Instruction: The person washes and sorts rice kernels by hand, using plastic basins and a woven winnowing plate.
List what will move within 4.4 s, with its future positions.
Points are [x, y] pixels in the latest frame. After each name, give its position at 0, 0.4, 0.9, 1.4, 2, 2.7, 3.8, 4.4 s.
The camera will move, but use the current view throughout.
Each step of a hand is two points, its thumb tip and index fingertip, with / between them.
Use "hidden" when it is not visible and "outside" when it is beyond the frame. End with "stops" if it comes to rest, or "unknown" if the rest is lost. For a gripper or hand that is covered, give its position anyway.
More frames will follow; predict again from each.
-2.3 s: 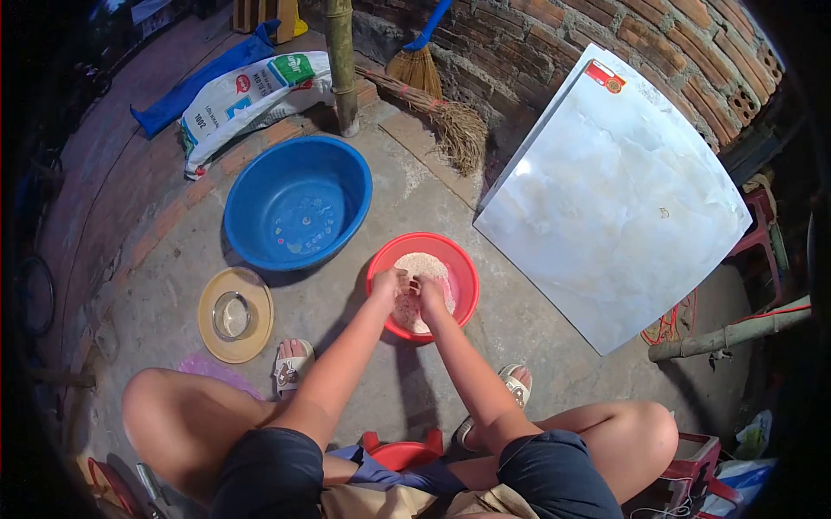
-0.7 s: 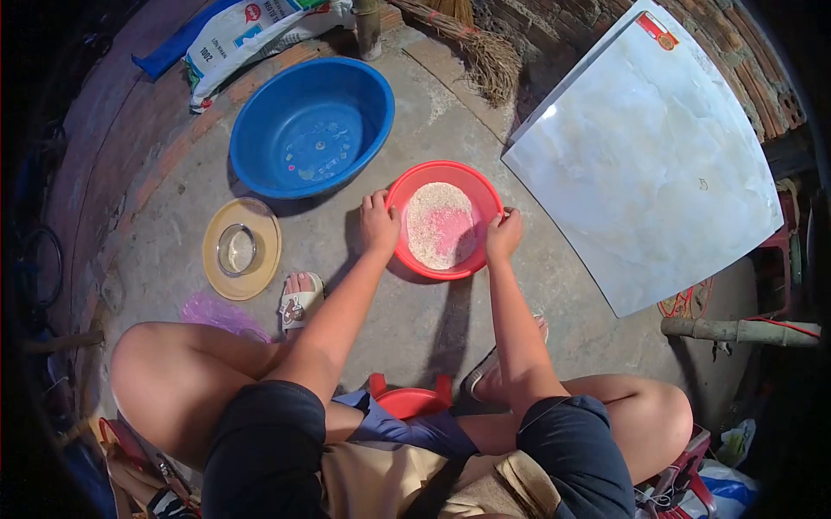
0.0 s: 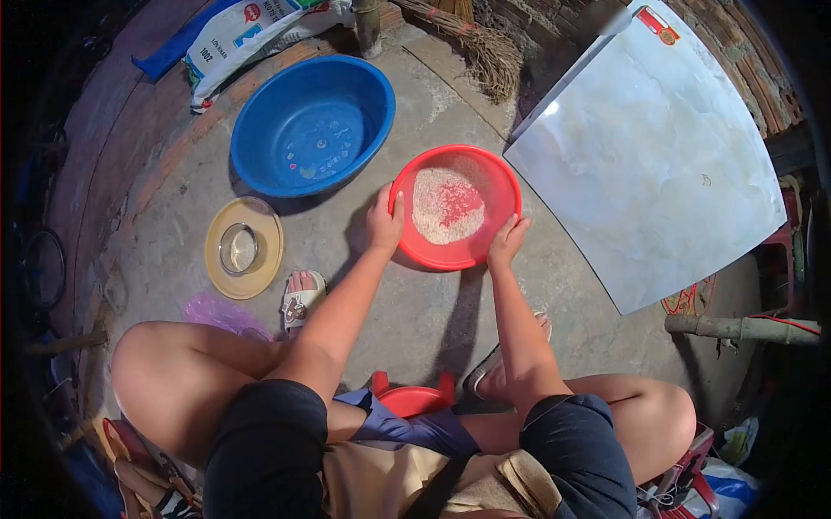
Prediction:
red plastic basin: [454, 208] [455, 199] [436, 213] stops
pile of rice kernels: [444, 209] [445, 229] [432, 245] [430, 250] [425, 245] [421, 243] [426, 245] [435, 252]
left hand: [400, 194]/[393, 183] [399, 185]/[392, 175] [401, 201]/[398, 185] [421, 232]/[421, 230] [406, 203]/[413, 206] [404, 203]/[411, 206] [411, 203]/[419, 206] [456, 196]/[453, 195]
right hand: [514, 215]/[515, 218] [518, 206]/[518, 209] [486, 209]/[493, 203] [439, 233]/[447, 232] [425, 249]/[435, 253] [432, 246]/[438, 245] [421, 217]/[423, 212] [466, 207]/[450, 204]

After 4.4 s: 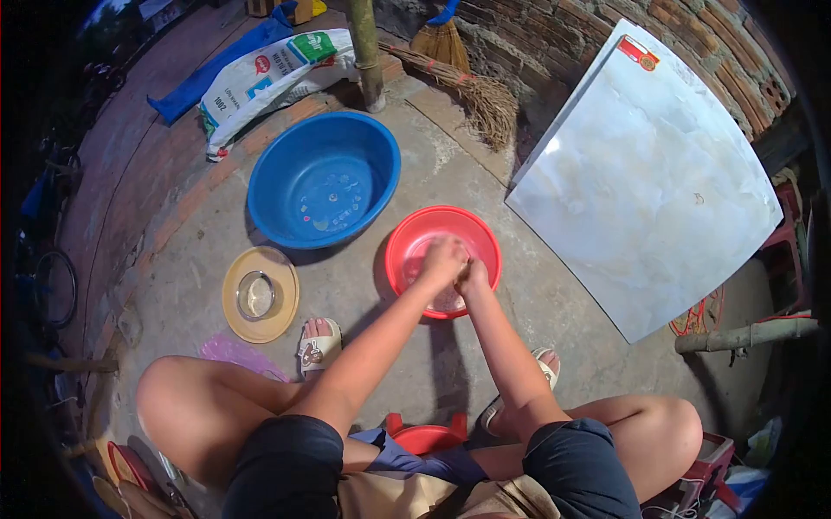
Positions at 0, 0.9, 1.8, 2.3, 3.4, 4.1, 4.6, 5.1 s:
small steel cup: [256, 295] [256, 295] [256, 295] [256, 296] [372, 264] [390, 261] [384, 256] [391, 245]
left hand: [460, 245]/[457, 245] [418, 256]/[426, 257] [393, 225]/[400, 227] [275, 291]/[293, 288] [381, 281]/[392, 286] [394, 275]/[403, 288] [380, 271]/[383, 284] [384, 265]/[359, 255]
right hand: [471, 255]/[456, 252] [440, 280]/[444, 278] [451, 259]/[447, 263] [447, 261]/[440, 272] [484, 263]/[491, 273] [398, 235]/[398, 241] [441, 238]/[438, 242] [458, 243]/[451, 248]

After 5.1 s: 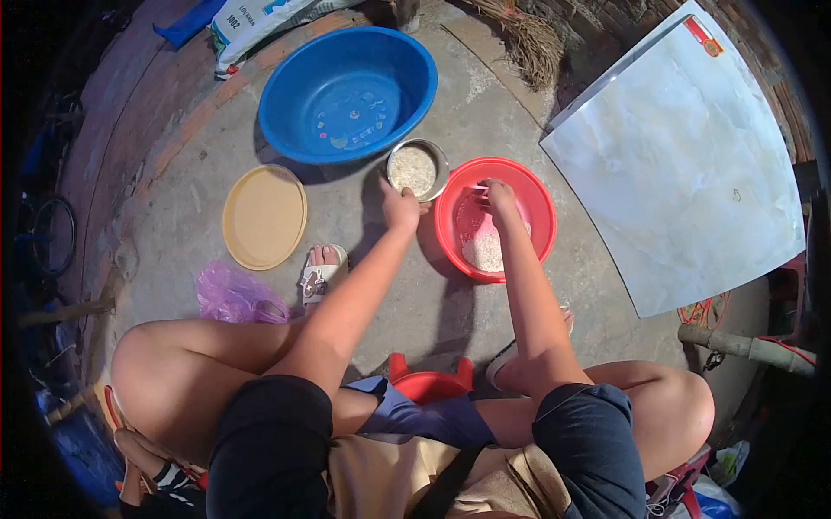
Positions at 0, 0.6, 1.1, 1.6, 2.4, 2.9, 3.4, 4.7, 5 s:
red plastic basin: [495, 219] [495, 219] [495, 219] [499, 221] [487, 196] [476, 124] stops
small steel cup: [417, 170] [483, 185] [472, 160] [599, 180] [583, 227] stops
round woven winnowing plate: [265, 217] [265, 217] [265, 217] [265, 217] [265, 217] [265, 217] [255, 220] [454, 274] [469, 236]
pile of rice kernels: [488, 250] [488, 250] [488, 250] [497, 232] [482, 214] [473, 134] stops
left hand: [406, 191]/[379, 178] [453, 199]/[476, 169] [459, 171]/[439, 150] [474, 179]/[461, 151] [446, 199]/[449, 195] [436, 168]/[437, 169] [284, 221]/[298, 207] [404, 251]/[399, 255] [417, 221]/[409, 216]
right hand: [490, 177]/[480, 182] [511, 161]/[487, 163] [498, 165]/[499, 152] [597, 200]/[604, 202] [563, 209]/[550, 216] [489, 175]/[481, 174] [450, 217]/[440, 217] [505, 271]/[513, 278] [520, 229]/[527, 229]

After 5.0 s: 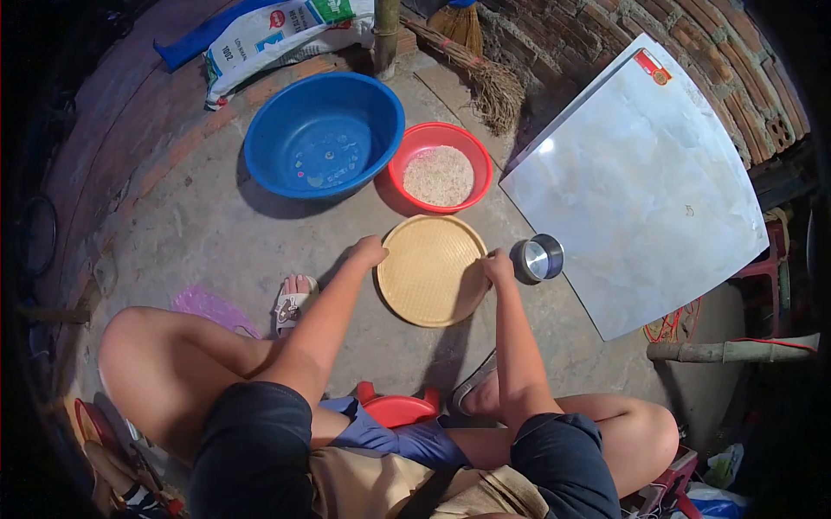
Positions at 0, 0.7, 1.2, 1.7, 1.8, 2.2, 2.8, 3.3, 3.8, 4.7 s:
red plastic basin: [440, 167] [440, 167] [442, 167] [462, 197] [460, 206] [458, 230] [453, 179] [451, 171] [442, 152] [442, 152]
pile of rice kernels: [438, 176] [438, 176] [440, 174] [449, 216] [448, 226] [435, 256] [435, 256] [435, 256] [442, 252] [445, 256]
left hand: [384, 256]/[377, 251] [433, 210]/[424, 213] [425, 197]/[423, 194] [412, 208]/[416, 190] [415, 207]/[418, 177] [410, 225]/[420, 192] [397, 193]/[394, 162] [435, 189]/[437, 191] [436, 201]/[440, 207] [426, 228]/[437, 231]
right hand: [480, 262]/[486, 262] [447, 265]/[460, 249] [446, 265]/[460, 250] [477, 246]/[476, 246] [493, 246]/[480, 242] [500, 251]/[490, 243] [500, 232]/[489, 227] [436, 269]/[441, 247] [450, 246]/[453, 243] [454, 277]/[457, 271]

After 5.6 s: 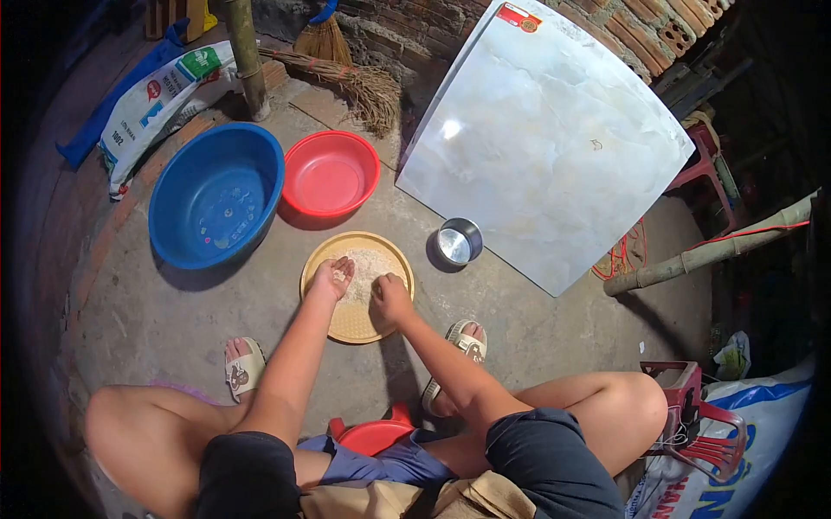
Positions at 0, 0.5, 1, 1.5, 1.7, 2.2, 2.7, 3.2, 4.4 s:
left hand: [334, 259]/[344, 257] [342, 259]/[351, 258] [370, 268]/[368, 264] [326, 278]/[326, 272] [346, 265]/[344, 260] [329, 271]/[339, 271] [337, 276]/[340, 281] [327, 275]/[340, 277] [321, 272]/[333, 272]
right hand: [376, 290]/[379, 283] [351, 269]/[352, 264] [377, 264]/[363, 264] [372, 258]/[361, 259] [359, 255]/[348, 258] [329, 277]/[326, 277] [369, 265]/[368, 256] [332, 289]/[333, 285] [331, 281]/[331, 275]

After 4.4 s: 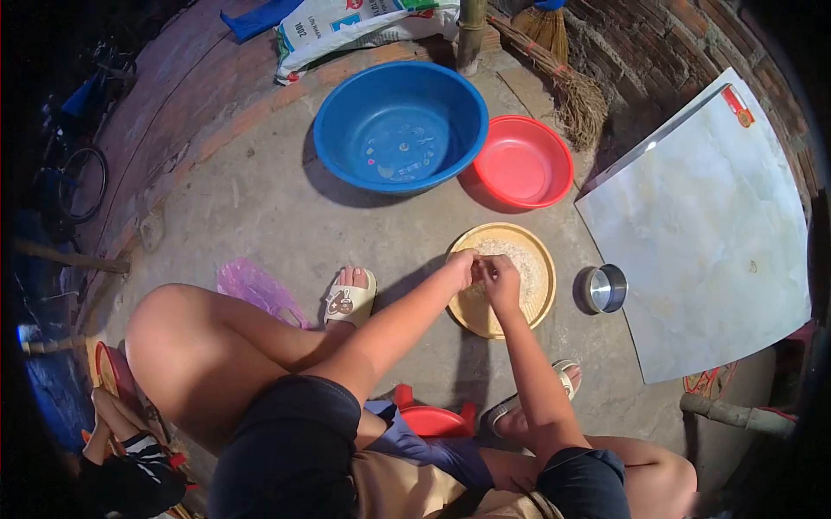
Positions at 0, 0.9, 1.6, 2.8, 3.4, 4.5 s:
left hand: [477, 251]/[488, 257] [480, 247]/[490, 250] [482, 254]/[488, 255] [479, 254]/[487, 259] [479, 255]/[486, 257] [496, 277]/[499, 270]
right hand: [488, 266]/[491, 261] [500, 262]/[503, 254] [514, 275]/[517, 263] [493, 276]/[494, 268] [494, 275]/[496, 270] [527, 270]/[517, 264]

